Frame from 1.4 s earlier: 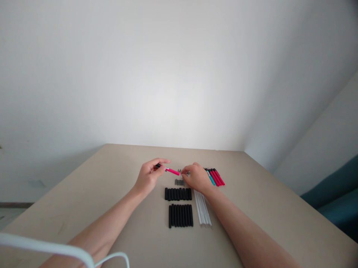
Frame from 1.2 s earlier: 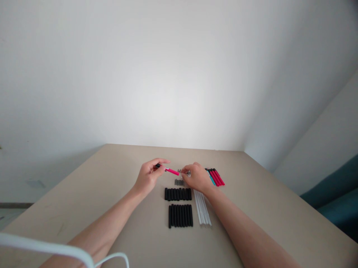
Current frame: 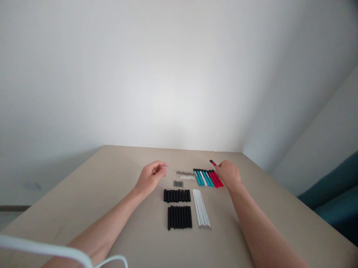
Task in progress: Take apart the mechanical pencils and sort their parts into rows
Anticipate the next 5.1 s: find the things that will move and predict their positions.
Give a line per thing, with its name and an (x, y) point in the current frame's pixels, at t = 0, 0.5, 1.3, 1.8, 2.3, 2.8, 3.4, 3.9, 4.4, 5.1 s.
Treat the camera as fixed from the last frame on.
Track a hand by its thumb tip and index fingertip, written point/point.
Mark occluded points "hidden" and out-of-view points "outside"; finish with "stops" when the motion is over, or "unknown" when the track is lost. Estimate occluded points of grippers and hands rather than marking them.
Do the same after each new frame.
red pencil barrel with black end: (215, 165) (222, 177) (221, 178) hidden hidden hidden hidden hidden hidden hidden
right hand: (219, 167)/(219, 169) (224, 174)/(224, 172) (223, 174)/(222, 172) (216, 165)/(214, 165) (198, 173)/(192, 173) (195, 177)/(189, 177) (194, 178)/(188, 178) (196, 172)/(189, 172) (200, 172)/(195, 169) (199, 175)/(194, 173)

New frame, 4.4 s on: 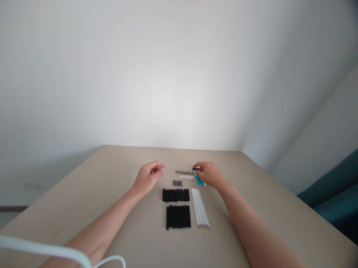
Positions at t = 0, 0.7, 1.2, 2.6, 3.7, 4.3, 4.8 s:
red pencil barrel with black end: hidden hidden hidden (222, 178) (172, 170) (165, 172) (166, 172)
right hand: (199, 171)/(193, 168) (197, 174)/(193, 172) (198, 174)/(193, 172) (221, 172)/(223, 171) (181, 168)/(179, 170) (186, 169)/(184, 170) (197, 176)/(192, 176)

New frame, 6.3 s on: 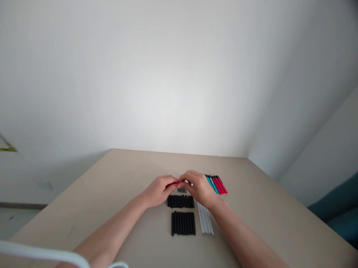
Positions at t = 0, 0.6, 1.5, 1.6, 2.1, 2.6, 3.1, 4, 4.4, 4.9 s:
thin white inner tube: (210, 217) (210, 217) (221, 219) (220, 218) (184, 184) (181, 183) (182, 178) (179, 182) (179, 183) (178, 178)
left hand: (177, 185)/(181, 188) (175, 180)/(180, 179) (174, 180)/(180, 178) (174, 181)/(179, 181) (178, 185)/(181, 185) (178, 184)/(179, 188) (175, 180)/(175, 186) (177, 185)/(176, 191) (176, 185)/(177, 189) (174, 179)/(171, 188)
right hand: (179, 183)/(179, 184) (212, 196)/(213, 200) (215, 206)/(214, 206) (212, 204)/(212, 202) (193, 190)/(190, 190) (185, 184)/(184, 186) (190, 176)/(190, 179) (184, 179)/(187, 186) (183, 181)/(186, 188) (196, 176)/(193, 178)

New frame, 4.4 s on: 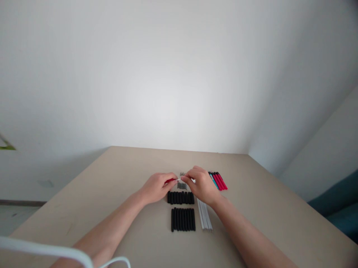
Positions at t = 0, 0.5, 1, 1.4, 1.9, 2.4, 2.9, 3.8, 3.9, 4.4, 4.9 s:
small metal spring: hidden (186, 186) (186, 186) (187, 176) (187, 179) (187, 182) (186, 185) (184, 176) (183, 176) (179, 178) hidden
right hand: (183, 177)/(186, 185) (195, 173)/(193, 174) (187, 186)/(186, 184) (192, 177)/(190, 179) (195, 185)/(193, 188) (184, 179)/(184, 181) (187, 187)/(186, 183) (191, 177)/(185, 177) (190, 178)/(184, 178) (185, 180)/(178, 178) (181, 179)/(176, 175)

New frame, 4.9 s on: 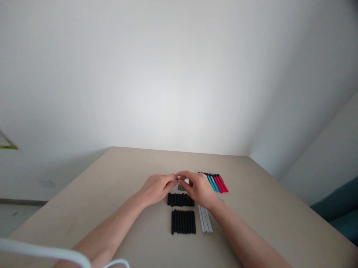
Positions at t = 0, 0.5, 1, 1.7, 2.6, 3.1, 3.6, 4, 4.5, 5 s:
red pencil barrel with black end: (171, 181) (164, 176) (163, 178) (166, 180) (169, 181) stops
thin white inner tube: (178, 180) (174, 171) (174, 171) (177, 175) hidden hidden hidden hidden hidden hidden
long black barrel tube: (172, 223) (172, 223) (171, 217) (188, 177) (183, 179) (180, 180) stops
left hand: (176, 181)/(178, 184) (171, 173)/(169, 180) (171, 173)/(169, 181) (173, 177)/(170, 185) (175, 182)/(176, 183) (176, 183)/(175, 184) (176, 183)/(173, 188) stops
right hand: (182, 181)/(176, 176) (177, 236)/(175, 209) (173, 232)/(173, 210) (187, 177)/(185, 176) (184, 181)/(178, 181) (181, 182)/(176, 179) (182, 180)/(180, 181) (182, 180)/(182, 185) stops

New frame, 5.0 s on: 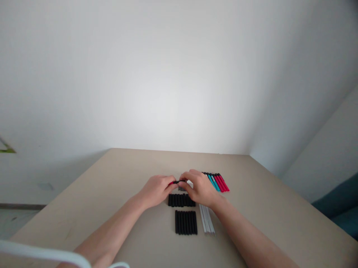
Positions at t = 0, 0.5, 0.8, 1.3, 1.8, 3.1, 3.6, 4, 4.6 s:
short black grip sleeve: (194, 203) (194, 203) (194, 203) (194, 203) (194, 203) (194, 200) (191, 184) (187, 175) (187, 172)
left hand: (178, 184)/(174, 190) (177, 185)/(173, 191) (178, 184)/(173, 191) (177, 185)/(173, 191) (177, 185)/(173, 191) (174, 178)/(173, 183) (176, 180)/(173, 186) stops
right hand: (181, 182)/(182, 185) (180, 182)/(183, 186) (180, 182)/(184, 187) (180, 181)/(185, 188) (179, 180)/(187, 189) (198, 203)/(196, 193) (192, 190)/(192, 181) (187, 181)/(190, 172) (185, 178)/(191, 170)

